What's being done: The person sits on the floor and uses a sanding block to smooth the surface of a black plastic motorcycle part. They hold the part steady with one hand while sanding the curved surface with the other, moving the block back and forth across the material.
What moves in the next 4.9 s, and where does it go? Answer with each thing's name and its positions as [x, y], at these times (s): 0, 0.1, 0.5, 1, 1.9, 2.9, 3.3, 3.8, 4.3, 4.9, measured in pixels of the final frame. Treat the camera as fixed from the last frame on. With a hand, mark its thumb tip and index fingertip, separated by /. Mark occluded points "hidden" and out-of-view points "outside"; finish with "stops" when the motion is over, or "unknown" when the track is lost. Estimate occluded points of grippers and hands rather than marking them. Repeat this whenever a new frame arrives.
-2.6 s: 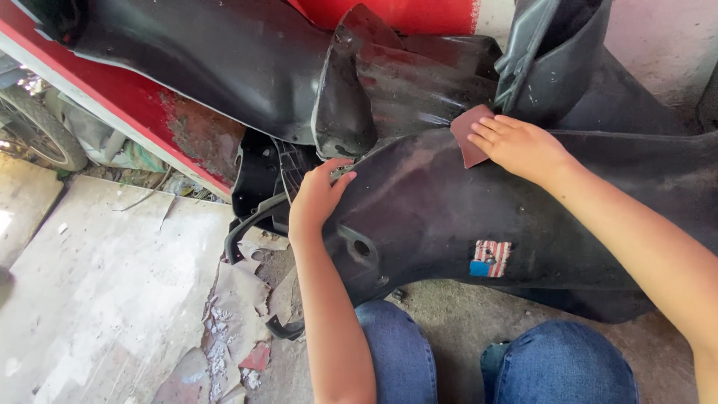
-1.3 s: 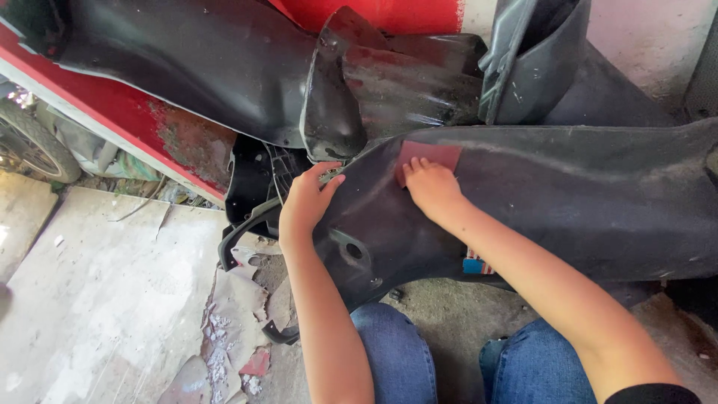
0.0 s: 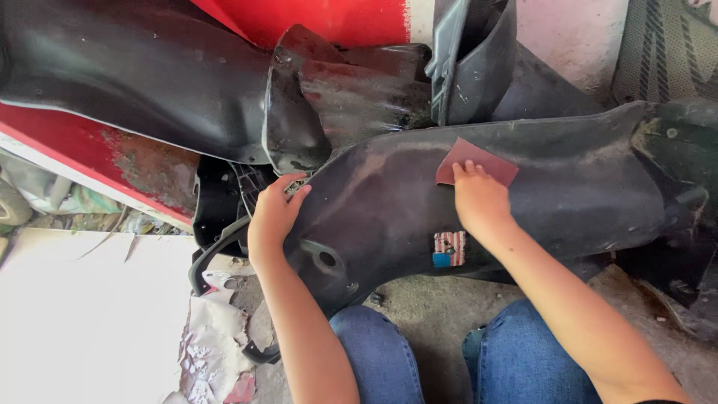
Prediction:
reddish-brown sandpaper sheet: [477, 165] [449, 168] [471, 164] [475, 169] [456, 145] [433, 146] [427, 156] [441, 178] [431, 187] [415, 158]
right hand: [465, 184]/[461, 164] [436, 185]/[431, 167] [458, 185]/[455, 162] [467, 200]/[460, 166] [447, 167]/[436, 147] [413, 163]/[415, 155] [415, 171]/[409, 159] [431, 201]/[417, 174] [417, 213]/[409, 183] [412, 180]/[399, 163]

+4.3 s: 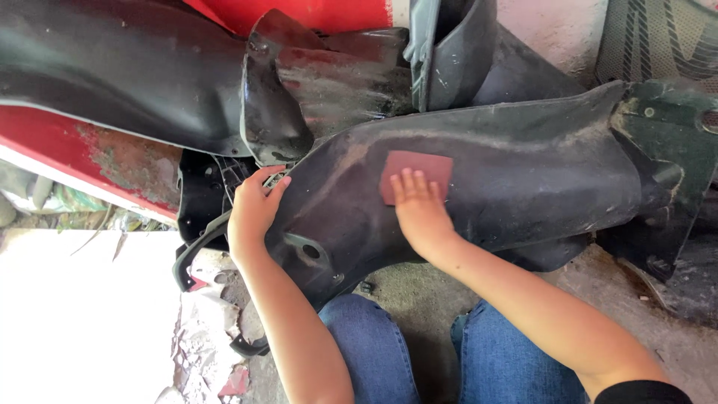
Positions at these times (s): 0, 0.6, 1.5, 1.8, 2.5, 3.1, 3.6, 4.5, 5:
reddish-brown sandpaper sheet: [417, 176] [401, 147] [430, 137] [451, 152] [397, 178] [348, 215] [324, 239] [383, 158] [451, 133]
right hand: [405, 203]/[396, 172] [398, 170]/[385, 153] [432, 162]/[413, 145] [440, 172]/[430, 152] [396, 211]/[382, 184] [373, 248]/[337, 222] [351, 255]/[316, 242] [385, 180]/[372, 163] [449, 154]/[442, 133]

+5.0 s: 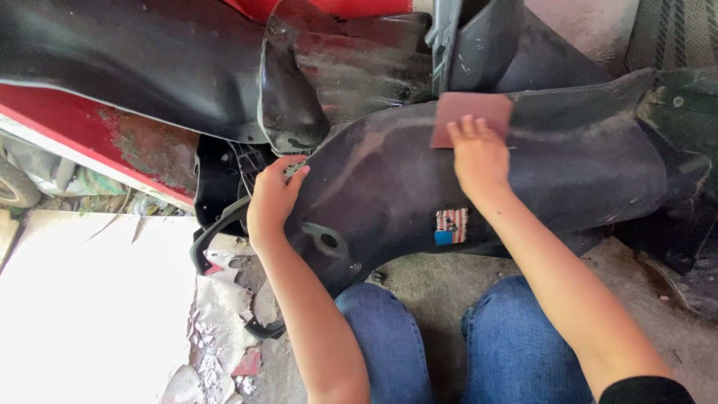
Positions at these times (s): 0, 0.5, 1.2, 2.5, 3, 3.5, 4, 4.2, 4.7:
reddish-brown sandpaper sheet: [471, 119] [561, 96] [477, 134] [528, 113] [527, 106] [526, 110] [522, 99] [512, 57] [475, 31]
black plastic motorcycle panel with flag sticker: [494, 171] [494, 176] [492, 172] [494, 177] [489, 179] [489, 180] [487, 176] [474, 151] [449, 137]
left hand: [307, 168]/[301, 156] [307, 168]/[301, 155] [304, 169]/[299, 154] [306, 170]/[300, 156] [310, 173]/[298, 154] [285, 246]/[279, 233] [315, 166]/[290, 179] [265, 143]/[235, 164] [244, 126]/[207, 144]
right hand: [468, 141]/[461, 119] [539, 123]/[536, 97] [488, 159]/[465, 142] [505, 150]/[505, 117] [523, 116]/[564, 95] [521, 119]/[558, 96] [519, 108]/[559, 77] [509, 70]/[558, 46] [471, 53]/[509, 7]

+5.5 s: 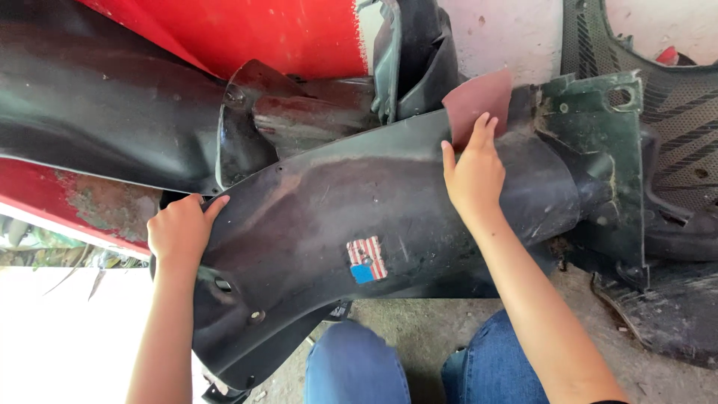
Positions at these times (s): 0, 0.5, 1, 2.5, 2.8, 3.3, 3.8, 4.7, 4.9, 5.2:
reddish-brown sandpaper sheet: [478, 107] [453, 128] [488, 127] [398, 186] [394, 197] [422, 187] [394, 190] [409, 193] [451, 182] [409, 196]
black plastic motorcycle panel with flag sticker: [409, 210] [406, 212] [408, 217] [407, 229] [403, 230] [407, 233] [404, 227] [406, 229] stops
left hand: [227, 201]/[197, 215] [227, 199]/[200, 214] [238, 204]/[215, 216] [232, 215]/[210, 228] stops
right hand: [445, 147]/[487, 117] [445, 157]/[462, 116] [468, 153]/[491, 123] [381, 209]/[387, 186] [402, 203]/[398, 187] [392, 222]/[404, 191] [363, 226]/[374, 191] [391, 219]/[391, 191] [421, 206]/[425, 185] [391, 217]/[391, 198]

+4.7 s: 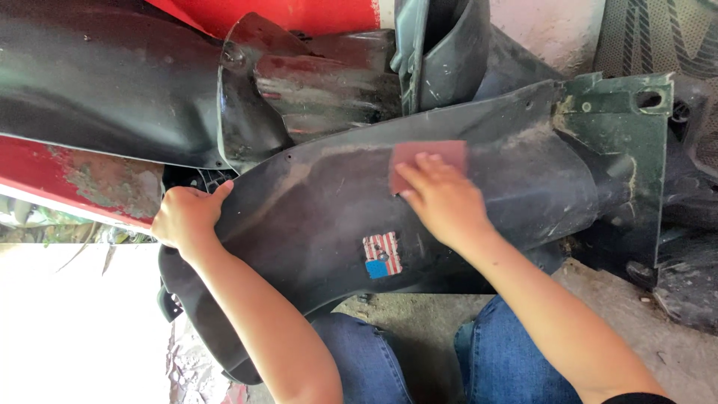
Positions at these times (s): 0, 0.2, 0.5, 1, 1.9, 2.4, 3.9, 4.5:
reddish-brown sandpaper sheet: [429, 165] [475, 152] [428, 168] [450, 169] [538, 137] [531, 144] [510, 95] [536, 74]
right hand: [408, 194]/[408, 163] [440, 179]/[445, 155] [408, 192]/[407, 170] [450, 184]/[445, 166] [533, 155]/[517, 144] [529, 160]/[510, 148] [502, 142]/[517, 91] [528, 109]/[541, 64]

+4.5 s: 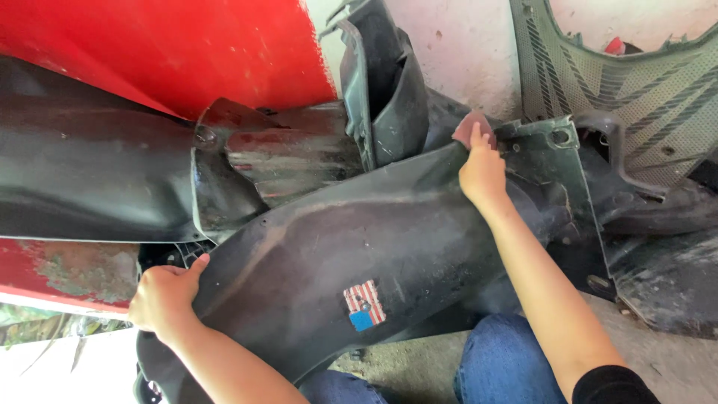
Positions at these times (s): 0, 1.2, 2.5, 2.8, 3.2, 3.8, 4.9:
reddish-brown sandpaper sheet: [475, 131] [477, 139] [433, 175] [343, 209] [383, 204] [320, 208] [327, 214]
right hand: [474, 161]/[477, 123] [470, 173]/[484, 137] [422, 202]/[418, 173] [336, 234]/[333, 214] [361, 226]/[370, 211] [299, 229]/[314, 222] [301, 237]/[314, 237]

